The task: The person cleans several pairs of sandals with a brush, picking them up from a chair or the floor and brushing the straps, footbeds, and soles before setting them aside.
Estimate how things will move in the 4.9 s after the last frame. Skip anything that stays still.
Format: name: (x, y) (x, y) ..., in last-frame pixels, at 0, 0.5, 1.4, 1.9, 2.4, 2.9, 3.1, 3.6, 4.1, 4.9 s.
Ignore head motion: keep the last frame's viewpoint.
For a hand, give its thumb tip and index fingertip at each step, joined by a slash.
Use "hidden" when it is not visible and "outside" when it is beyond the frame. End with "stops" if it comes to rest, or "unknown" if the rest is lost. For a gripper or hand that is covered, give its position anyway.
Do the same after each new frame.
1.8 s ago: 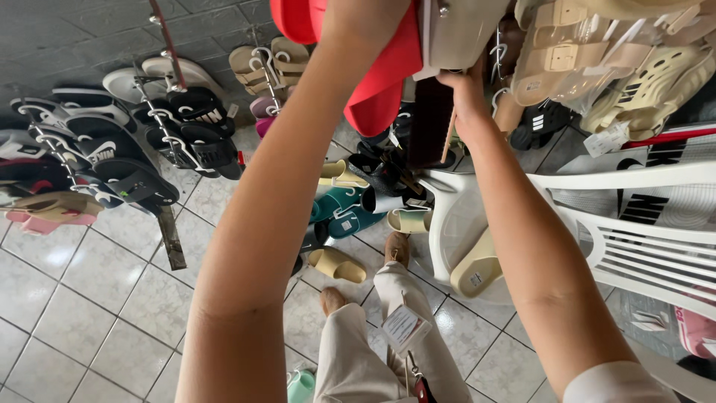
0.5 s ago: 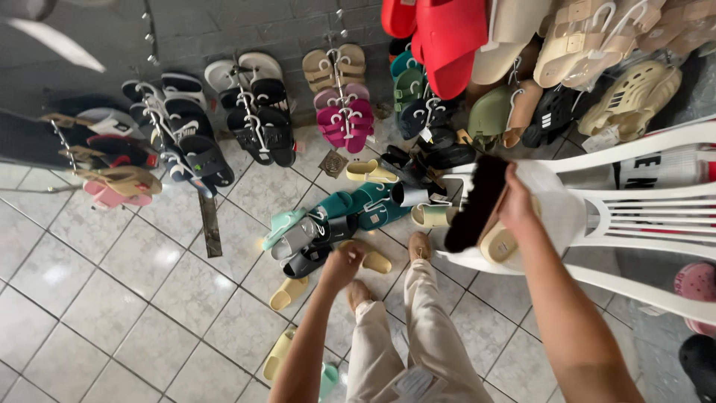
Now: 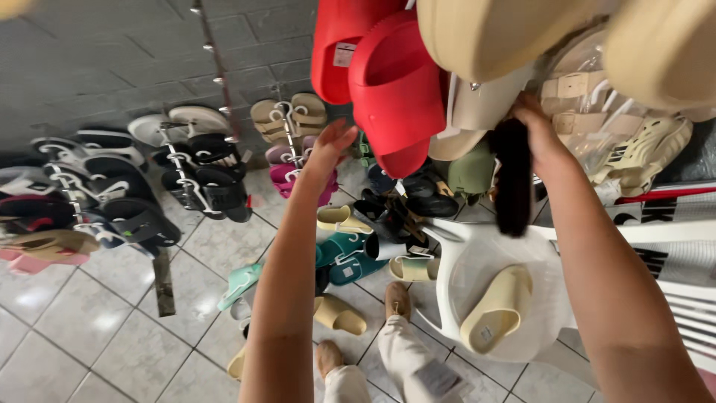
wooden brush with dark bristles: (512, 177) (520, 156) (506, 140) (504, 115) (504, 174) (497, 153) (486, 162) (503, 150) (495, 149) outside
red and beige slides clipped together: (439, 95) (433, 89) (437, 85) (443, 80) (445, 124) (462, 96) (459, 96) (455, 88) (444, 76) (396, 189)
left hand: (359, 134)/(346, 124) (376, 89)/(374, 74) (404, 121)/(367, 78) (410, 86)/(361, 36) (402, 120)/(349, 86) (447, 90)/(437, 80) (440, 82)/(432, 66) (436, 54)/(428, 55) (425, 68)/(427, 61) outside
right hand: (511, 112)/(510, 102) (546, 22)/(525, 19) (506, 99)/(528, 55) (523, 71)/(542, 25) (504, 117)/(515, 86) (479, 124)/(523, 60) (459, 148)/(513, 71) (476, 120)/(533, 44) (462, 108)/(514, 46) outside

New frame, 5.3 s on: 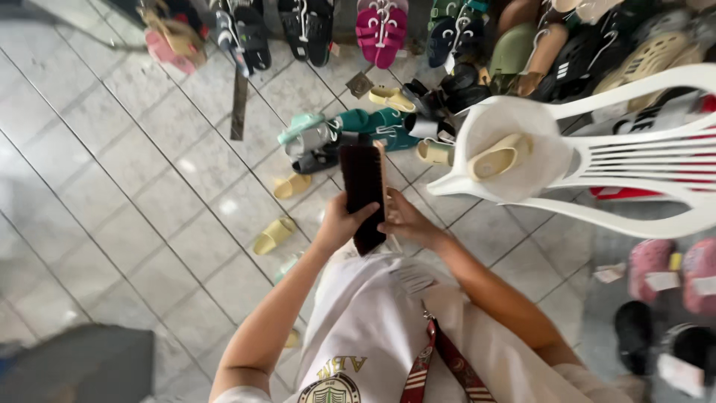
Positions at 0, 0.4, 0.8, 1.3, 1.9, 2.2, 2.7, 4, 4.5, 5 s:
wooden brush with dark bristles: (364, 196) (423, 265) (427, 238) (399, 174) (256, 196) (272, 191) (261, 244) (262, 267) (290, 252) (268, 259)
yellow slide with teal sole: (292, 338) (292, 338) (292, 338) (292, 338) (292, 338) (292, 338) (292, 338) (292, 338) (277, 334) (227, 304)
yellow slide with plastic stuffing: (273, 235) (273, 235) (273, 235) (273, 235) (273, 235) (273, 235) (273, 235) (273, 235) (277, 236) (259, 254)
left hand: (380, 215)/(367, 209) (436, 275)/(423, 267) (404, 288)/(394, 270) (319, 269)/(320, 259) (237, 231)/(236, 215) (214, 252)/(212, 240) (211, 341)/(204, 332) (263, 330)/(265, 326) (270, 324)/(268, 339) (228, 299)/(217, 297)
right hand: (377, 230)/(377, 195) (441, 270)/(433, 238) (443, 246)/(443, 221) (418, 191)/(411, 173) (273, 198)/(269, 183) (286, 192)/(284, 174) (272, 239)/(265, 229) (262, 271)/(268, 260) (296, 252)/(293, 246) (270, 262)/(267, 264)

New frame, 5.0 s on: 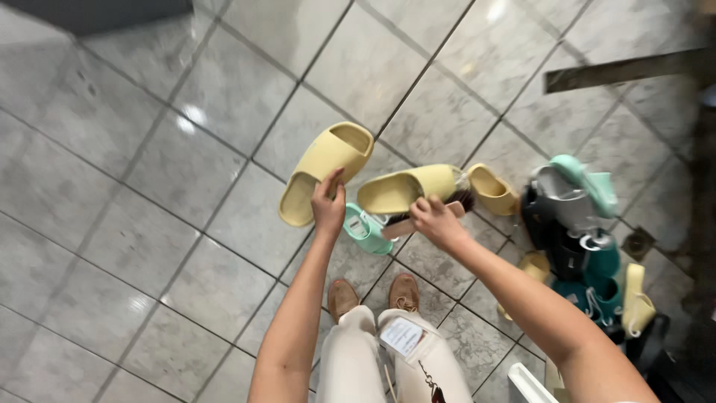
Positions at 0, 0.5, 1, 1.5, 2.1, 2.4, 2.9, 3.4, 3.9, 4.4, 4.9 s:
wooden brush with dark bristles: (420, 218) hidden outside outside outside outside outside hidden hidden hidden hidden
yellow slide with teal sole: (324, 171) hidden outside outside outside hidden outside outside hidden hidden hidden
yellow slide with plastic stuffing: (408, 188) outside outside outside outside outside outside outside outside outside outside
left hand: (345, 181)/(346, 161) outside outside outside outside outside outside outside outside unknown

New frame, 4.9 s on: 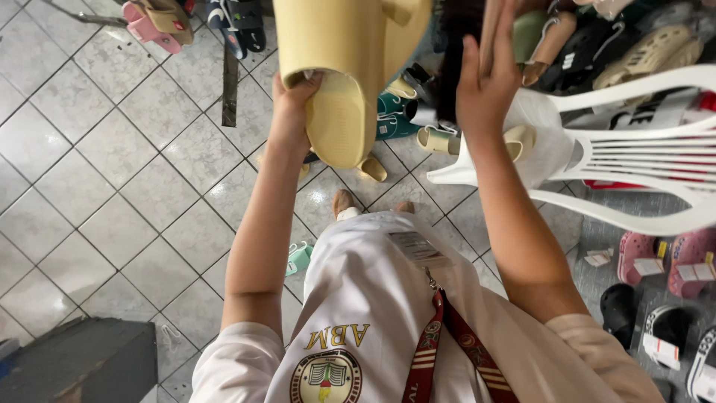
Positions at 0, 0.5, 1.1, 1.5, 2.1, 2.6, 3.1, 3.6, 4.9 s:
wooden brush with dark bristles: (465, 50) (433, 67) (378, 141) (410, 84) (410, 163) (488, 86) (368, 178) (390, 125) (472, 78)
yellow slide with teal sole: (403, 34) (376, 66) (340, 78) (375, 69) (407, 80) (446, 102) (325, 152) (336, 99) (404, 61)
yellow slide with plastic stuffing: (333, 62) (299, 89) (261, 94) (293, 86) (338, 82) (381, 113) (377, 108) (418, 110) (414, 147)
left hand: (319, 81)/(304, 73) (289, 108)/(292, 99) (288, 121)/(297, 111) (308, 120)/(312, 111) (342, 107)/(342, 103) (376, 128)/(373, 121) (372, 129)/(361, 117) (382, 146)/(382, 122) (411, 134)/(412, 132)
right hand: (460, 59)/(488, 24) (431, 86)/(463, 48) (384, 114)/(396, 85) (395, 101)/(414, 41) (407, 147)/(416, 106) (498, 94)/(511, 72) (401, 185)/(385, 170) (427, 128)/(427, 121) (469, 80)/(474, 38)

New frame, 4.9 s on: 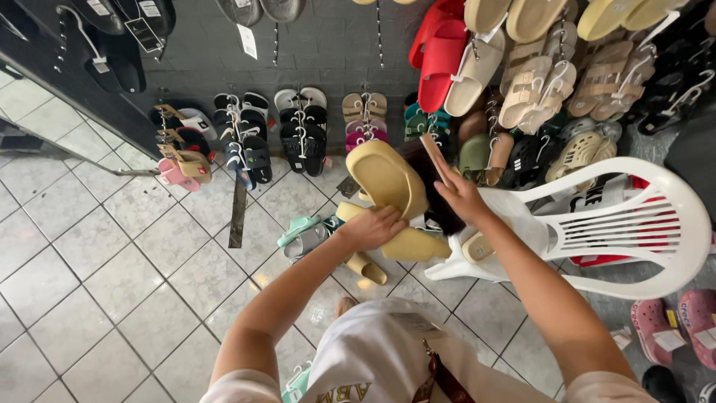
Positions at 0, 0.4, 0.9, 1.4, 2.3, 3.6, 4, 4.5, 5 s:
wooden brush with dark bristles: (439, 185) (426, 180) (462, 199) (432, 191) (427, 243) (395, 206) (461, 298) (559, 358) (559, 346)
yellow slide with teal sole: (386, 179) (385, 184) (380, 179) (376, 181) (435, 169) (409, 186) (408, 206) (497, 292) (522, 306)
yellow slide with plastic stuffing: (405, 241) (417, 245) (413, 236) (419, 238) (385, 185) (357, 202) (377, 201) (498, 262) (531, 272)
left hand: (401, 230)/(402, 229) (408, 235)/(408, 232) (399, 230)/(406, 221) (398, 247)/(400, 227) (383, 211)/(376, 194) (357, 208)/(364, 212) (367, 203)/(379, 205) (486, 256)/(482, 266) (522, 270)/(521, 283)
right hand: (437, 186)/(434, 159) (433, 187)/(435, 158) (457, 201)/(450, 176) (443, 214)/(437, 199) (434, 236)/(450, 211) (406, 228)/(426, 199) (459, 312)/(457, 286) (554, 347)/(556, 326) (564, 356)/(564, 333)

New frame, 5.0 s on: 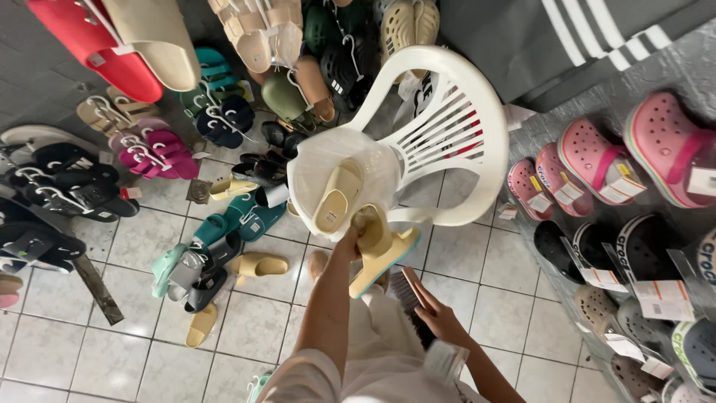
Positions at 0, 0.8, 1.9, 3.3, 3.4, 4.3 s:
wooden brush with dark bristles: (414, 305) (396, 295) (368, 215) (335, 189) (331, 185) (387, 151)
yellow slide with teal sole: (384, 263) (336, 211) (345, 199) (317, 182) (309, 175) (316, 174)
yellow slide with plastic stuffing: (371, 231) (350, 184) (365, 201) stops
cream slide with label: (339, 196) (309, 137) (278, 157) (259, 201) (240, 204) (253, 240)
left hand: (371, 224)/(379, 234) (355, 200)/(343, 200) (312, 206)/(314, 203) (257, 195)/(264, 189) (242, 195)/(246, 210) (265, 246)/(244, 237)
right hand: (419, 316)/(417, 285) (393, 308)/(394, 274) (363, 216)/(380, 213) (334, 193)/(340, 189) (329, 191)/(338, 186) (399, 168)/(383, 141)

